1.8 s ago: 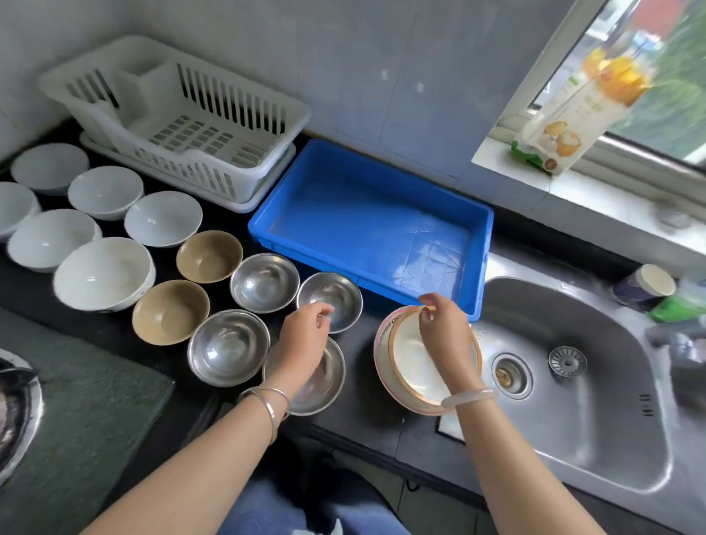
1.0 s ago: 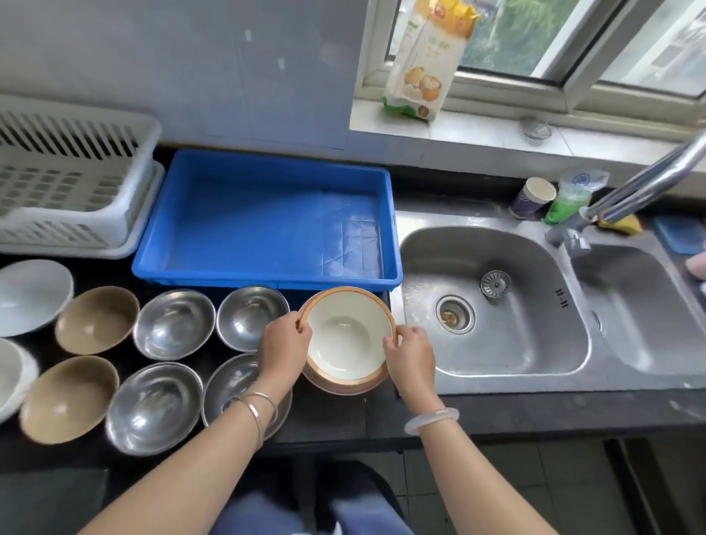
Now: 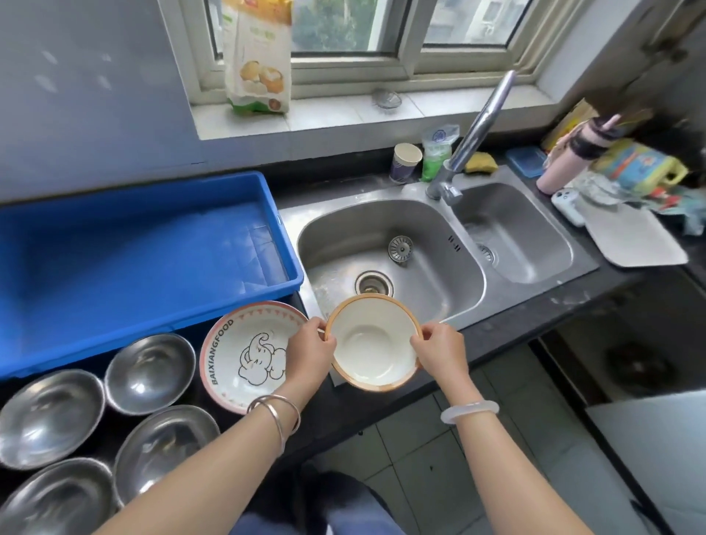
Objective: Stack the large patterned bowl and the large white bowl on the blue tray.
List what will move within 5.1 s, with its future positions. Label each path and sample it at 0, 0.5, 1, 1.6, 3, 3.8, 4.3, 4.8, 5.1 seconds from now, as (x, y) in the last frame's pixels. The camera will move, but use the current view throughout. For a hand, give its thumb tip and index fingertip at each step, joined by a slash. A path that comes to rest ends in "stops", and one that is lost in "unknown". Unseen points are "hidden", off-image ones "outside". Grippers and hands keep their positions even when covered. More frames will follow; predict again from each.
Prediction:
large pink-rimmed elephant patterned bowl: (256, 357) (256, 357) (256, 357) (262, 358) (99, 257) (76, 270) (54, 250) (50, 247) (56, 252)
left hand: (330, 334)/(331, 333) (333, 339)/(331, 339) (296, 336)/(292, 324) (225, 378)/(206, 352) (43, 283)/(56, 275) (50, 309)/(58, 302) (35, 290)/(46, 286) (50, 288)/(43, 277) (90, 298)/(83, 291)
right hand: (417, 340)/(417, 351) (410, 341)/(407, 344) (397, 316)/(394, 304) (299, 314)/(297, 318) (174, 246)/(175, 240) (137, 270)/(138, 261) (114, 255)/(124, 247) (108, 251)/(109, 250) (159, 258)/(155, 259)

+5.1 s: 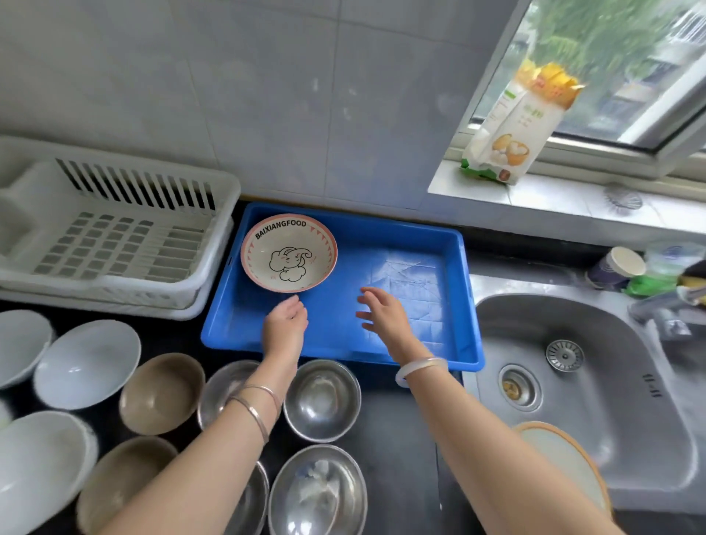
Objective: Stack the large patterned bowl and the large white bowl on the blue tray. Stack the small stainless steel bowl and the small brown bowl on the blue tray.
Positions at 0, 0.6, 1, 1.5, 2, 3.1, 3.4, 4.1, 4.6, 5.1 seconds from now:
large white bowl with orange rim: (557, 469) (544, 488) (544, 487) (464, 378) (326, 262) (290, 244) stops
small stainless steel bowl: (322, 400) (322, 400) (322, 400) (322, 400) (322, 400) (322, 400) (322, 400) (322, 400) (335, 406) (359, 428)
small stainless steel bowl: (318, 493) (318, 493) (318, 493) (318, 493) (318, 493) (318, 493) (318, 493) (318, 493) (321, 497) (332, 442)
left hand: (303, 310)/(294, 298) (514, 467)/(503, 439) (513, 465)/(510, 443) (417, 359)/(417, 373) (280, 269)/(288, 270) (255, 257)/(253, 245) (262, 280)/(253, 267) (290, 452)/(289, 434) (290, 465)/(300, 450) (301, 430)/(303, 415)
right hand: (366, 296)/(357, 291) (606, 497)/(592, 457) (611, 518)/(592, 493) (520, 402)/(510, 380) (371, 269)/(368, 258) (327, 242)/(324, 242) (339, 251)/(331, 247) (363, 395)/(364, 385) (376, 410)/(367, 415) (397, 418)/(388, 417)

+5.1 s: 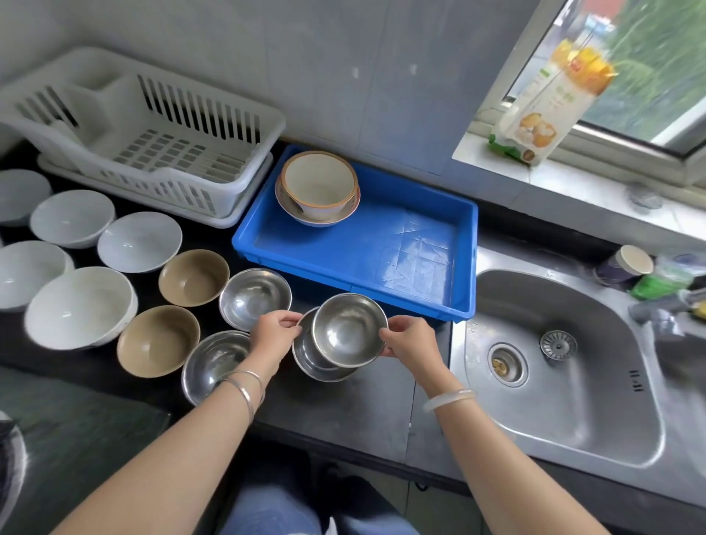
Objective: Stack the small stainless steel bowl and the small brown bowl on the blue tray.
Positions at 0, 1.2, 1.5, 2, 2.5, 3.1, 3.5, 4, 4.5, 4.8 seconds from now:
small stainless steel bowl: (350, 330) (340, 324) (363, 265) (390, 232) (391, 232) (389, 203) stops
small stainless steel bowl: (324, 349) (337, 332) (362, 275) (388, 242) (387, 241) (387, 212) stops
left hand: (301, 329)/(304, 319) (305, 316)/(304, 303) (327, 256)/(329, 251) (360, 234)/(360, 229) (365, 237)/(365, 237) (368, 215)/(371, 219) (368, 212)/(371, 215) (363, 225)/(360, 226) (267, 302)/(264, 290) (218, 344)/(219, 323)
right hand: (384, 333)/(376, 330) (371, 317)/(367, 326) (396, 263)/(392, 273) (418, 237)/(409, 236) (412, 249)/(411, 244) (409, 221)/(410, 222) (410, 216)/(407, 214) (414, 228)/(403, 228) (330, 281)/(321, 289) (285, 298)/(292, 290)

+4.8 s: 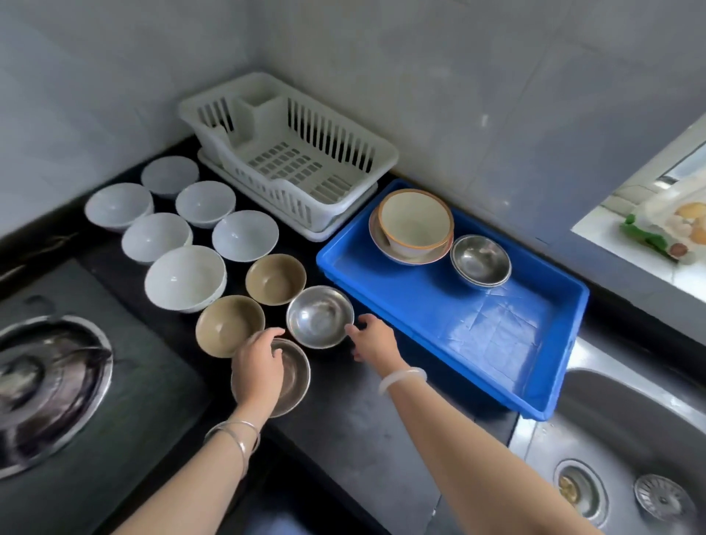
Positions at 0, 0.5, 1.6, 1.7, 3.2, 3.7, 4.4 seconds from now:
small stainless steel bowl: (320, 317) (341, 318) (332, 355) (332, 355) (493, 248) (487, 253) (485, 254)
small stainless steel bowl: (278, 377) (281, 382) (327, 358) (327, 357) (494, 249) (487, 254) (482, 258)
left hand: (274, 348)/(281, 328) (283, 342)/(289, 335) (300, 341)/(304, 341) (301, 343)/(304, 342) (468, 245)/(469, 237) (467, 256)/(466, 238) (441, 268)/(440, 263)
right hand: (346, 325)/(356, 319) (376, 335)/(366, 337) (364, 351)/(366, 339) (363, 351)/(367, 342) (523, 264)/(509, 264) (513, 270)/(500, 271) (492, 286)/(479, 288)

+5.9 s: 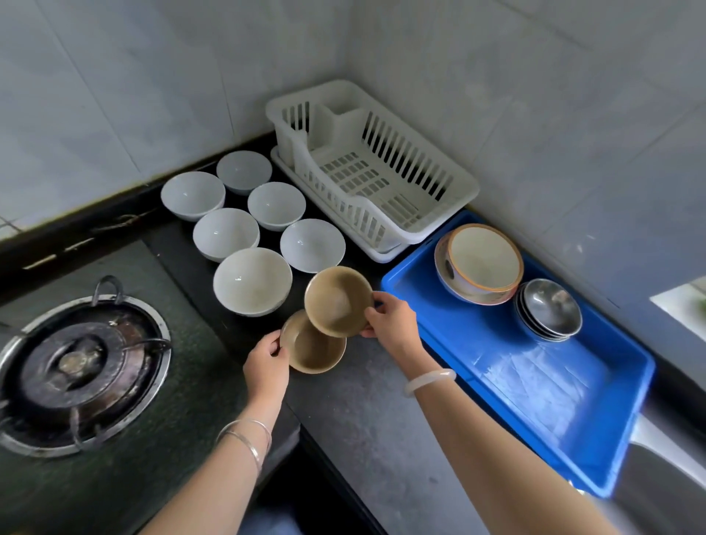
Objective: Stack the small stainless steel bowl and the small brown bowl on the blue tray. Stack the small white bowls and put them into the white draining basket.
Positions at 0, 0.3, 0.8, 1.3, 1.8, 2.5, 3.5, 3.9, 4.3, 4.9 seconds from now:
small brown bowl: (339, 301) (320, 334) (322, 336) (457, 300) (586, 375) (594, 363) (597, 353) stops
small brown bowl: (312, 343) (315, 343) (320, 342) (447, 306) (571, 379) (583, 366) (594, 356) stops
left hand: (285, 345)/(284, 331) (279, 331)/(289, 331) (289, 332)/(293, 326) (425, 283)/(431, 284) (551, 368)/(560, 364) (569, 368)/(577, 364) (560, 358)/(559, 351) (467, 329)/(466, 325) (304, 310)/(302, 292) (250, 305)/(206, 281)
right hand: (369, 307)/(367, 294) (351, 329)/(344, 318) (351, 336)/(349, 326) (487, 317)/(479, 306) (603, 411)/(600, 392) (589, 391)/(592, 385) (597, 394)/(591, 384) (514, 366)/(495, 357) (365, 302)/(357, 300) (327, 269)/(328, 265)

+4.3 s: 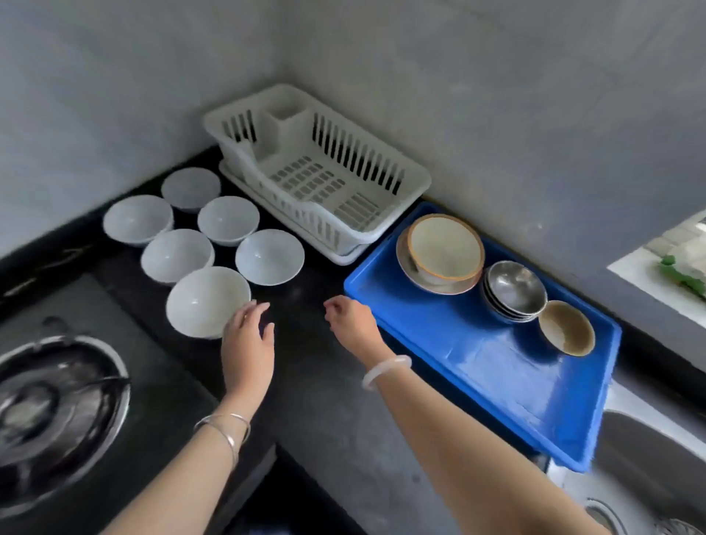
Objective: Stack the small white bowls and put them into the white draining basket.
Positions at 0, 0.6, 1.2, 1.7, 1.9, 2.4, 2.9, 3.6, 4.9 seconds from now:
small white bowl: (269, 257) (276, 256) (229, 276) (217, 300) (219, 300) (224, 299) (349, 263) (461, 293) (315, 145)
cream-white bowl: (207, 301) (217, 302) (216, 314) (219, 307) (219, 306) (228, 306) (351, 272) (454, 300) (317, 165)
left hand: (266, 324)/(264, 306) (212, 326)/(163, 307) (179, 324)/(177, 311) (180, 324)/(183, 312) (180, 321)/(181, 310) (177, 304)/(187, 289) (304, 251)/(313, 240) (421, 271)/(432, 265) (286, 150)/(295, 141)
right hand: (331, 308)/(324, 307) (292, 278)/(294, 273) (264, 280)/(262, 272) (256, 299)/(252, 292) (254, 300)/(255, 293) (255, 305)/(257, 288) (378, 281)/(381, 265) (492, 320)/(491, 299) (338, 151)/(334, 149)

